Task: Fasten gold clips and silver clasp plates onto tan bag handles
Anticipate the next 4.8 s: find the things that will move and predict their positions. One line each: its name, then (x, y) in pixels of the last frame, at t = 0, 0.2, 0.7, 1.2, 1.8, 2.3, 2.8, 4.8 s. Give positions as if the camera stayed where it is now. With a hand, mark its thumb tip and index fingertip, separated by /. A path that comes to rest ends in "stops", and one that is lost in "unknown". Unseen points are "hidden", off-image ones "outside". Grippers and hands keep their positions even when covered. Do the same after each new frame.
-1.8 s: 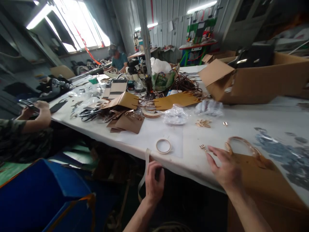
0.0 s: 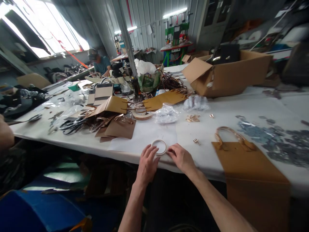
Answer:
gold turn-lock clasp: (196, 141) (196, 141) (196, 141) (196, 141) (206, 145) (216, 150) (221, 153) (287, 196)
left hand: (156, 157)/(159, 149) (164, 156)/(169, 152) (169, 157)/(174, 157) (172, 155)/(172, 157) (201, 144)/(203, 143) (222, 149)/(216, 146) (226, 153)/(219, 149) (305, 206)/(308, 189)
right hand: (169, 152)/(169, 153) (174, 157)/(173, 159) (178, 159)/(175, 159) (173, 172)/(170, 174) (220, 155)/(221, 155) (229, 152)/(224, 147) (229, 156)/(225, 153) unknown

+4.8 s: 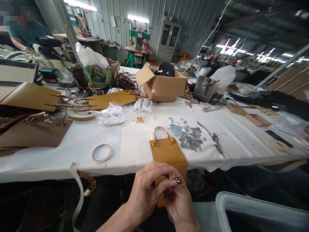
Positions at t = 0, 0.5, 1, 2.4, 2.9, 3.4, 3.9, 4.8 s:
tan bag panel with handles: (169, 160) (169, 160) (169, 160) (170, 166) stops
gold turn-lock clasp: (174, 177) (167, 181) (169, 182) (166, 143) stops
left hand: (174, 184)/(175, 171) (168, 190)/(170, 178) (169, 191)/(171, 183) (162, 150)/(152, 141) (161, 146)/(154, 139) (161, 142)/(158, 142) stops

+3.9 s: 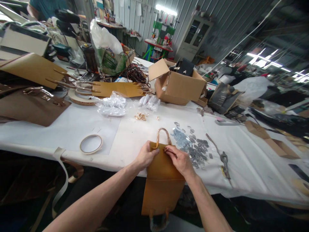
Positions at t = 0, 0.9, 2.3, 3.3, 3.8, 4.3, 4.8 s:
tan bag panel with handles: (163, 179) (163, 177) (159, 183) (144, 175) (136, 171) (129, 179) (127, 180)
gold turn-lock clasp: (166, 150) (165, 150) hidden hidden (136, 142) hidden hidden
small gold clip: (158, 118) (158, 118) (158, 118) (161, 122) (162, 124) (124, 145) (123, 144)
right hand: (168, 152)/(165, 147) (167, 151)/(162, 148) (168, 159)/(162, 148) (159, 115)/(155, 113) (161, 126)/(163, 124) (124, 147)/(128, 142) (124, 148)/(126, 143)

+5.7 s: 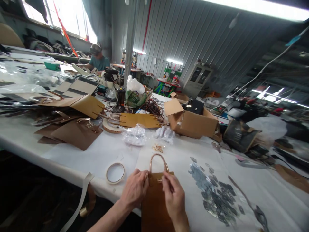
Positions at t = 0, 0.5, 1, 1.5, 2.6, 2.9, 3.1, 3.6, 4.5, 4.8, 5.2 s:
tan bag panel with handles: (156, 206) (160, 196) (167, 221) (164, 225) (163, 226) (162, 227) (163, 227) (164, 226) (164, 225) stops
small gold clip: hidden (159, 148) (184, 160) (175, 181) (171, 179) (168, 177) (170, 178) hidden hidden hidden hidden
left hand: (149, 177)/(152, 177) (148, 176)/(151, 175) (148, 176)/(149, 167) (169, 177)/(170, 178) (167, 187)/(160, 175) (168, 195)/(159, 173) stops
right hand: (164, 179)/(162, 171) (160, 149)/(161, 150) (183, 162)/(184, 163) (177, 183)/(177, 183) (172, 182)/(172, 182) (171, 184)/(169, 178) (172, 183)/(170, 177) (171, 182)/(168, 177) (172, 185)/(169, 182) (173, 184)/(169, 183) (173, 184)/(171, 184)

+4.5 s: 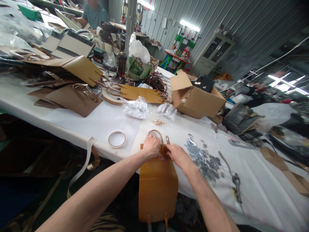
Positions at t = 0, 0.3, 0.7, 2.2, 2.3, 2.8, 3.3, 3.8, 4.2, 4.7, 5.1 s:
left hand: (164, 160)/(158, 144) (164, 160)/(158, 144) (164, 160)/(158, 144) (164, 161)/(157, 144) (164, 161)/(157, 144) (164, 160)/(157, 144) (164, 146)/(159, 144) (164, 144)/(160, 144) (164, 145)/(161, 145) (163, 148)/(161, 144) (163, 148)/(164, 142)

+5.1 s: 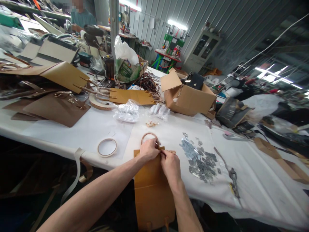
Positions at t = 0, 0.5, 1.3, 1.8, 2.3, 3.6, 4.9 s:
tan bag panel with handles: (154, 187) (153, 184) (173, 205) (160, 191) (150, 181) (151, 180) (150, 190)
silver clasp plate: hidden hidden hidden hidden hidden (191, 159) (155, 150)
left hand: (157, 152)/(159, 146) (163, 143)/(158, 144) (171, 136)/(179, 146) (154, 157)/(155, 149) (149, 157)/(158, 148) (157, 156)/(157, 146) (156, 158)/(157, 147)
right hand: (163, 153)/(159, 153) (174, 175)/(171, 165) (195, 169)/(174, 162) unknown

